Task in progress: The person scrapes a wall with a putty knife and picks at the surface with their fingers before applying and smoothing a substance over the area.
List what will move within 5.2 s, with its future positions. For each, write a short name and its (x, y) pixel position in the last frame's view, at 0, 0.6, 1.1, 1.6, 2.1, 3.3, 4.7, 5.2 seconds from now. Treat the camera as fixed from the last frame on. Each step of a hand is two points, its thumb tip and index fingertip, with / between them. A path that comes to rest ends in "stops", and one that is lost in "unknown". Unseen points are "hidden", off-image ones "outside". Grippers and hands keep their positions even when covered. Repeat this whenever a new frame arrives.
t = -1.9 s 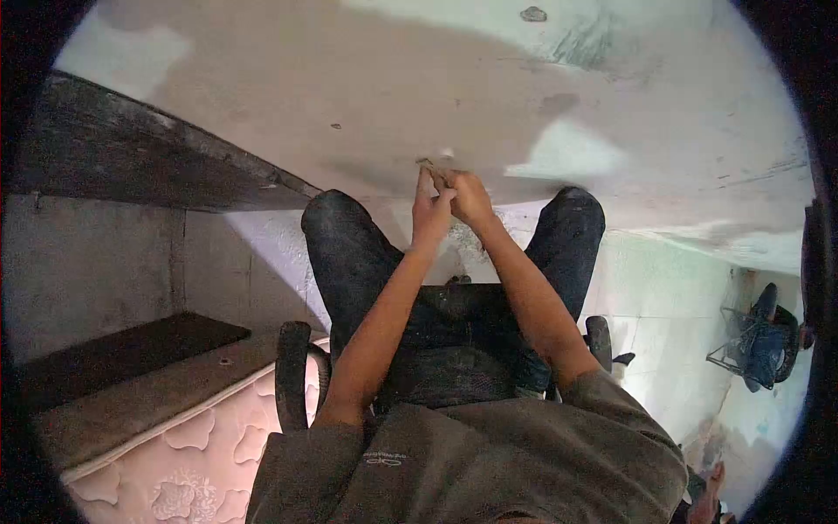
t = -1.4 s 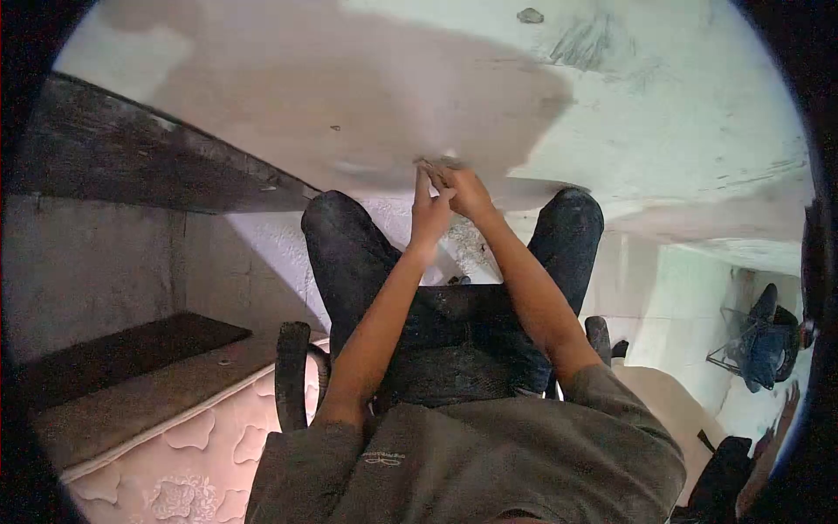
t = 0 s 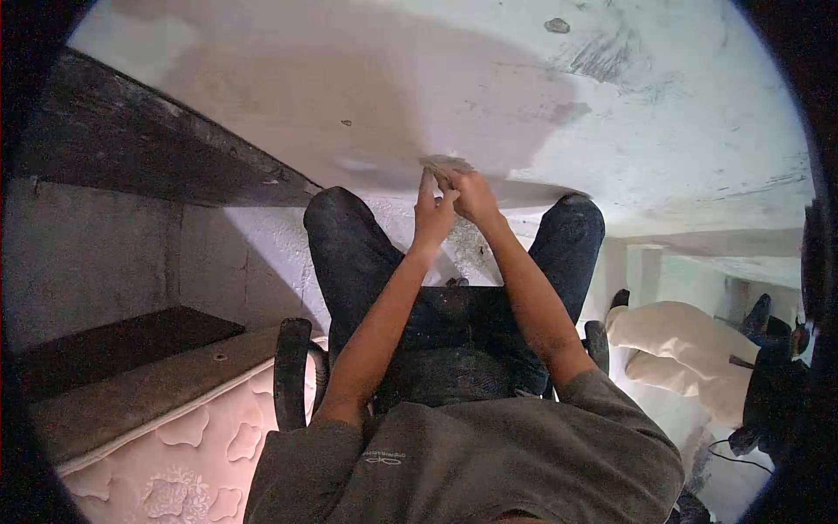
right hand: (443, 186)/(440, 173) (435, 193)/(436, 186) (441, 188)/(436, 176) (436, 190)/(436, 181) (428, 178)/(427, 172) (432, 190)/(435, 180) (433, 181)/(442, 183) (436, 188)/(435, 179)

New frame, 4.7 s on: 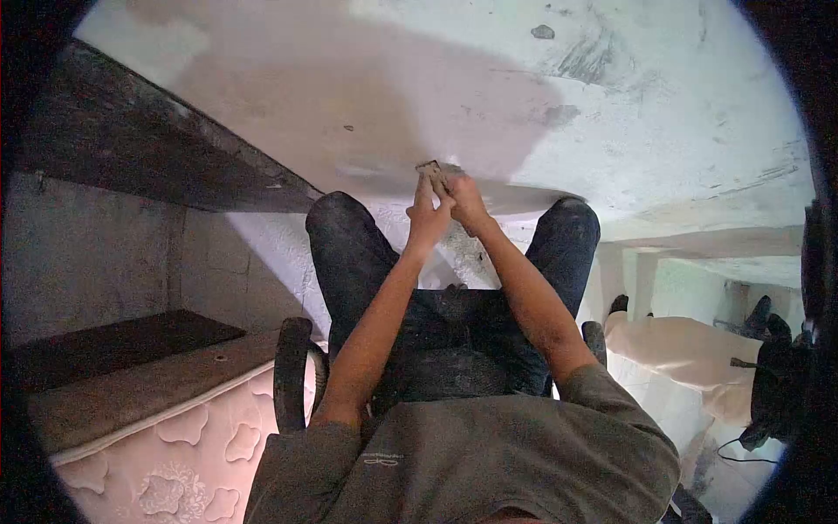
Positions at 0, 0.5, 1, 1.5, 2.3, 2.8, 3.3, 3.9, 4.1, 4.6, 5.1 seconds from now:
putty knife with wooden handle: (443, 185) (437, 189) (441, 188) (435, 189) (439, 186) (438, 188) (438, 186) (441, 193) (440, 197) (443, 201) (446, 203)
left hand: (450, 200)/(424, 174) (444, 201)/(421, 175) (446, 203)/(426, 175) (437, 200)/(420, 176) (446, 200)/(424, 175) (442, 203)/(428, 180) (446, 200)/(426, 179) (413, 181)/(414, 182) (410, 183)/(410, 190) (409, 198)/(413, 208) (413, 196)/(423, 208)
right hand: (432, 186)/(441, 188) (435, 193)/(434, 184) (436, 194)/(433, 183) (430, 195)/(432, 185) (431, 184)/(435, 184) (432, 191)/(430, 177) (433, 186)/(434, 180) (427, 186)/(435, 201) (429, 189)/(434, 204) (434, 200)/(443, 190) (437, 214)/(441, 188)

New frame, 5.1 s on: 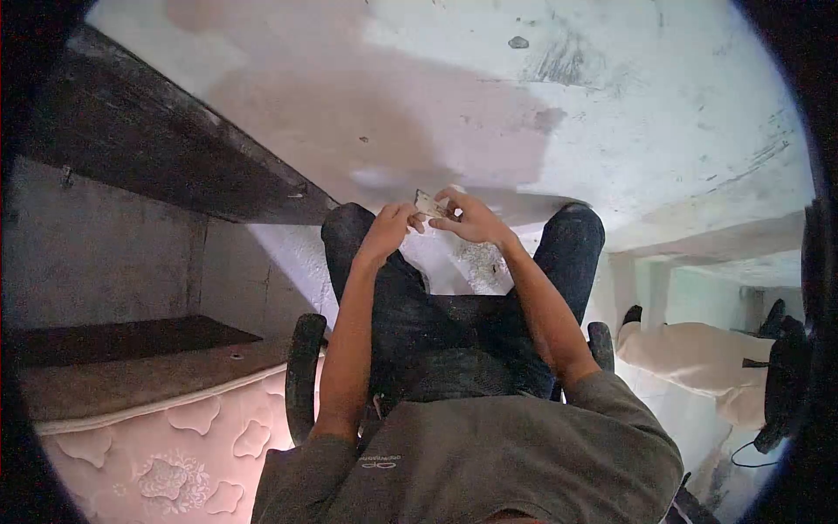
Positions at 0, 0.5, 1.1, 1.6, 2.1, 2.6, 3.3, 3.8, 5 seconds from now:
putty knife with wooden handle: (443, 214) (443, 217) (445, 214) (450, 209) (455, 212) (439, 196) (423, 182) (415, 182) (415, 175)
left hand: (410, 208)/(421, 219) (410, 208)/(420, 223) (402, 206)/(409, 220) (407, 204)/(404, 192) (420, 207)/(413, 203) (396, 206)/(391, 200) (414, 215)/(396, 175) (406, 219)/(389, 180) (407, 218)/(394, 182)
right hand: (433, 224)/(438, 200) (434, 233)/(438, 209) (447, 222)/(457, 217) (453, 220)/(457, 222) (457, 230)/(464, 236) (443, 206)/(450, 207) (428, 191)/(436, 192) (420, 191)/(431, 192) (421, 190)/(428, 190)

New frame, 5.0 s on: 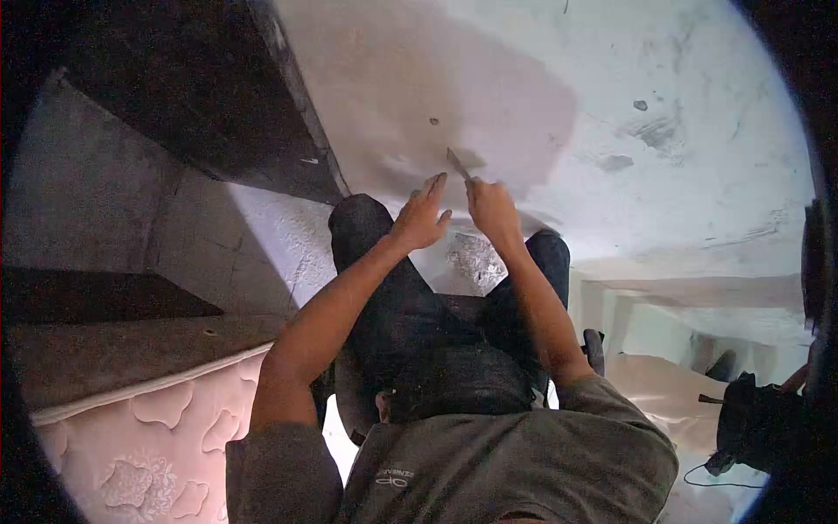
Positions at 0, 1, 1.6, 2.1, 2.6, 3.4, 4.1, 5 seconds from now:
putty knife with wooden handle: (463, 172) (462, 173) (459, 172) (453, 174) (463, 173) (450, 172) (445, 173) (453, 171)

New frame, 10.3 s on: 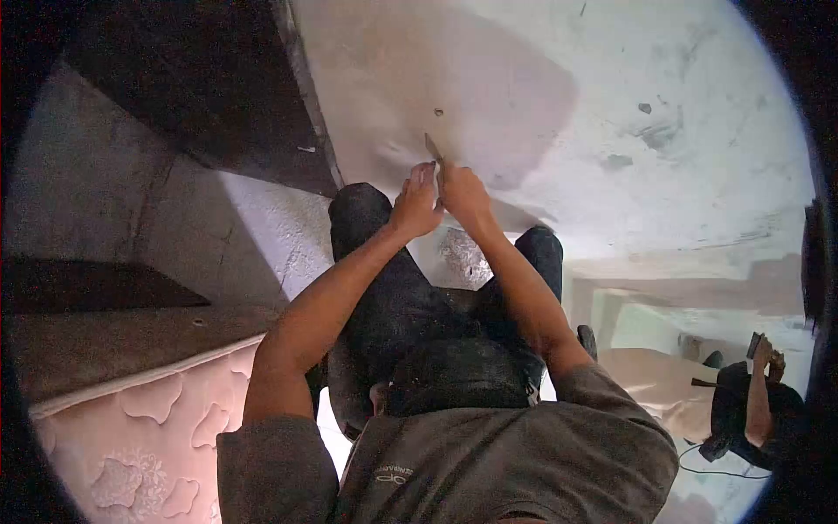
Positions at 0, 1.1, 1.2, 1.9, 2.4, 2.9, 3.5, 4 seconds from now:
putty knife with wooden handle: (439, 157) (436, 150) (445, 149) (438, 153) (444, 146) (432, 149) (430, 147) (434, 139)

